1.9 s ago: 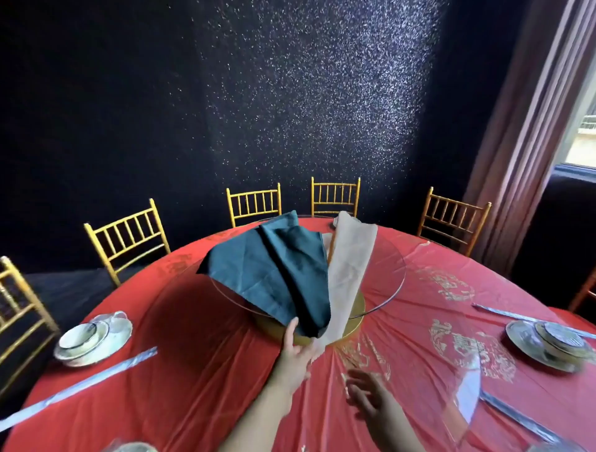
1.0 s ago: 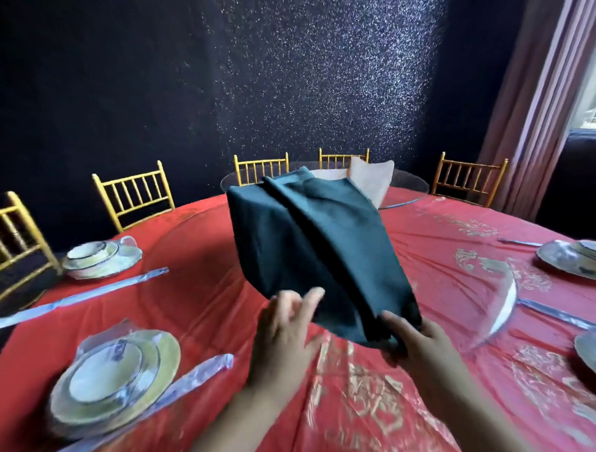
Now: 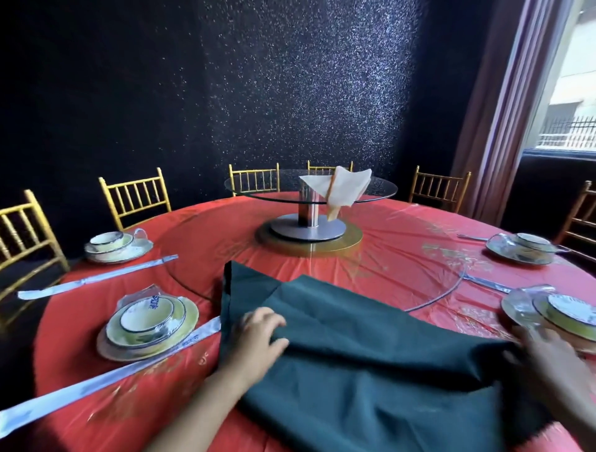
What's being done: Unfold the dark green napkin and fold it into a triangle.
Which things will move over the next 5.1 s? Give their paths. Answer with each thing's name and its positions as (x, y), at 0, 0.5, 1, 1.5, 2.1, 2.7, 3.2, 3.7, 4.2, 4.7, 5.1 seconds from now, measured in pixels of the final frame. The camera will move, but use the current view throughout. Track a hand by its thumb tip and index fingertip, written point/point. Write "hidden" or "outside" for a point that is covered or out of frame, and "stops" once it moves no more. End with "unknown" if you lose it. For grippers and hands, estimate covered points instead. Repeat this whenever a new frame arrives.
dark green napkin: (372, 359) (352, 347) (343, 329) (360, 348) (360, 367) (348, 377) (348, 346) (343, 337) (348, 328) (349, 323) (355, 326)
left hand: (297, 340)/(286, 323) (267, 295)/(266, 291) (293, 339)/(279, 298) (292, 449)/(311, 410) (322, 358)/(317, 393) (312, 300)/(313, 300) (315, 285)/(304, 274) (324, 270)/(327, 267) (339, 259)/(342, 260) (334, 270)/(327, 266) (310, 270)/(297, 277)
right hand: (500, 364)/(519, 349) (403, 311)/(410, 318) (385, 330)/(394, 320) (390, 399)/(371, 361) outside/(434, 421) (436, 312)/(441, 321) (397, 304)/(403, 291) (362, 280)/(372, 263) (364, 258)/(377, 268) (375, 239)/(381, 254) (388, 228)/(389, 241)

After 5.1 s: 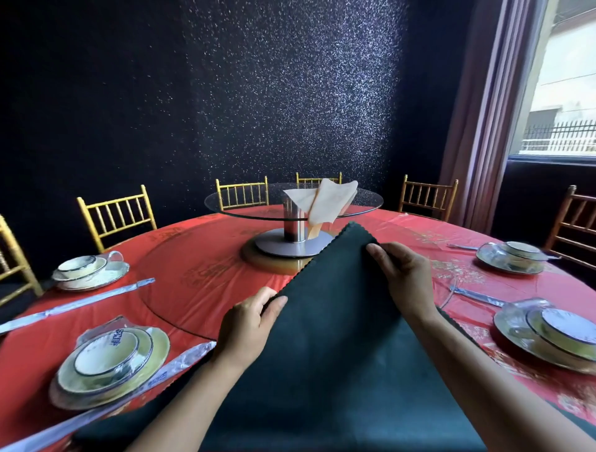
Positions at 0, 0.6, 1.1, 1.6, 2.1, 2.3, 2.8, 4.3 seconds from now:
dark green napkin: (335, 359) (317, 378) (324, 400) (322, 425) (330, 425) (335, 425) (332, 421) (325, 421)
left hand: (284, 298)/(272, 304) (263, 317)/(250, 332) (298, 398)/(287, 372) (335, 425)/(311, 432) outside/(320, 381) (343, 450)/(322, 376) (330, 418)/(311, 449) outside/(359, 422)
right hand: (368, 247)/(370, 261) (343, 251)/(354, 263) (325, 287)/(336, 294) (397, 344)/(400, 340) (463, 392)/(482, 391) (481, 384)/(506, 401) (501, 407)/(516, 411) outside/(528, 402)

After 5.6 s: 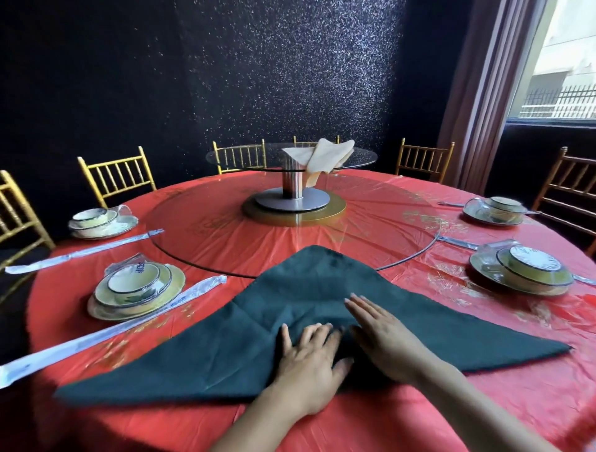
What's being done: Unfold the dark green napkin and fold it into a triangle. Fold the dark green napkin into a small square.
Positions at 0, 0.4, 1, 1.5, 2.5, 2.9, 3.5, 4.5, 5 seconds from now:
dark green napkin: (312, 336) (312, 336) (312, 336) (308, 335) (328, 318) (334, 317) stops
left hand: (359, 355)/(341, 336) (313, 379)/(308, 325) (125, 376)/(92, 343) (122, 383)/(99, 379) (137, 351)/(129, 357) unknown
right hand: (340, 319)/(348, 308) (359, 344)/(342, 301) (331, 336)/(342, 307) (383, 291)/(389, 297) (341, 327)/(355, 322) unknown

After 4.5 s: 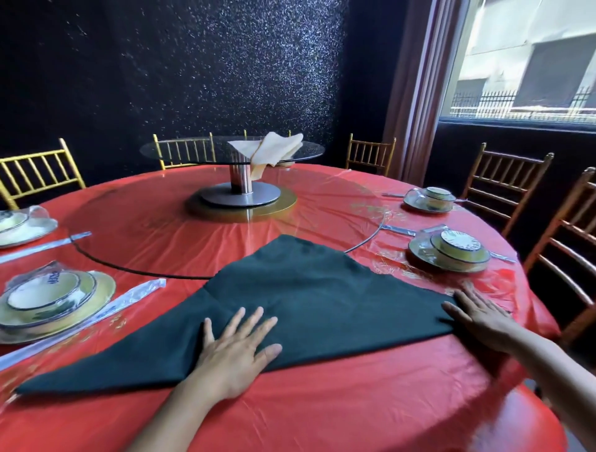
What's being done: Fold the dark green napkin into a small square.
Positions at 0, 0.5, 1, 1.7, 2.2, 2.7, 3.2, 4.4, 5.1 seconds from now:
dark green napkin: (284, 312) (284, 312) (293, 313) (309, 314) (313, 303) (313, 302) (303, 294) (254, 342) (254, 345)
left hand: (275, 355)/(277, 306) (151, 378)/(159, 370) (96, 304)/(115, 303) (222, 267)/(221, 273) (230, 257)/(224, 256) (236, 261)/(227, 255) (222, 276)/(214, 277) (117, 404)/(131, 378) (135, 389)/(111, 409)
right hand: (443, 305)/(455, 285) (267, 345)/(265, 337) (199, 319)/(207, 308) (246, 241)/(245, 247) (283, 222)/(282, 227) (284, 234)/(295, 236) (275, 224)/(277, 219) (181, 286)/(181, 277) (190, 287)/(205, 275)

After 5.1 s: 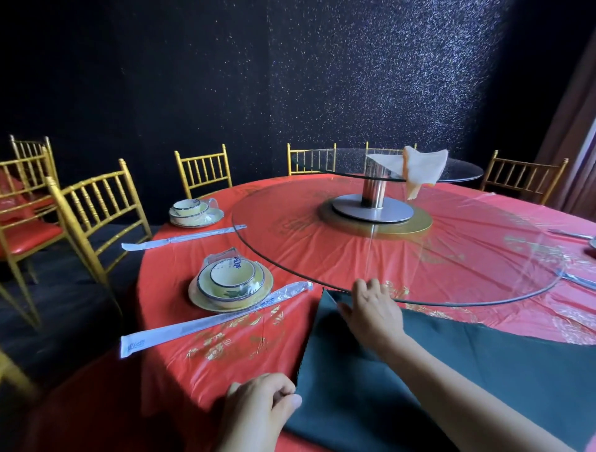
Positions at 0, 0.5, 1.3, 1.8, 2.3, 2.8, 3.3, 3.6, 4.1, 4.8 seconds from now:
dark green napkin: (410, 382) (428, 389) (456, 393) (456, 393) (456, 393) (456, 393) (456, 393) (456, 393) (456, 393) (426, 393)
left hand: (303, 387)/(291, 402) (304, 379)/(299, 389) (359, 370)/(358, 358) (366, 379)/(357, 340) (371, 354)/(363, 326) (351, 315)/(333, 295) (364, 393)/(358, 374) (361, 392)/(340, 397) (360, 401)/(337, 399) (356, 325)/(348, 300)
right hand: (340, 298)/(353, 289) (351, 317)/(363, 328) (360, 393)/(366, 392) (480, 448)/(469, 388) (378, 391)/(375, 352) (373, 398)/(377, 342) (374, 395)/(371, 364) (449, 446)/(445, 378) (419, 448)/(424, 390) outside

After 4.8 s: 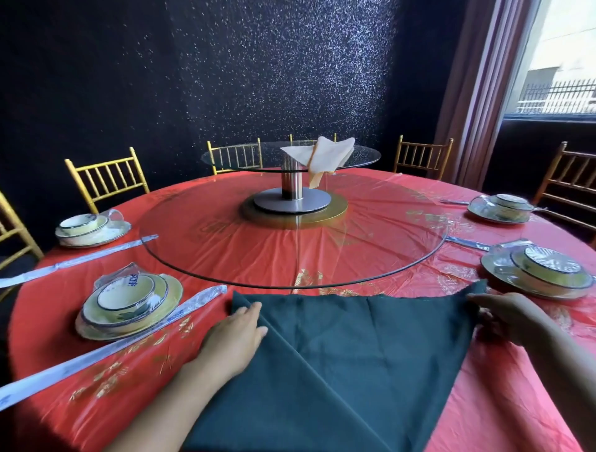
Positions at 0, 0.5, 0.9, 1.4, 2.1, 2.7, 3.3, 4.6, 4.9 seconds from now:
dark green napkin: (340, 368) (330, 363) (299, 359) (293, 359) (296, 360) (292, 362) (289, 364) (300, 372) (300, 372)
left hand: (266, 320)/(260, 297) (264, 319)/(264, 304) (258, 324)/(259, 302) (242, 313)/(256, 303) (242, 315)/(255, 289) (245, 313)/(255, 291) (246, 313)/(257, 291) (295, 325)/(259, 302) (296, 325)/(258, 304)
right hand: (464, 301)/(473, 309) (376, 255)/(394, 273) (279, 298)/(278, 297) (267, 292)/(268, 293) (260, 300)/(258, 299) (291, 322)/(286, 321) (314, 365)/(299, 365) (285, 369)/(296, 311) (332, 430)/(351, 384)

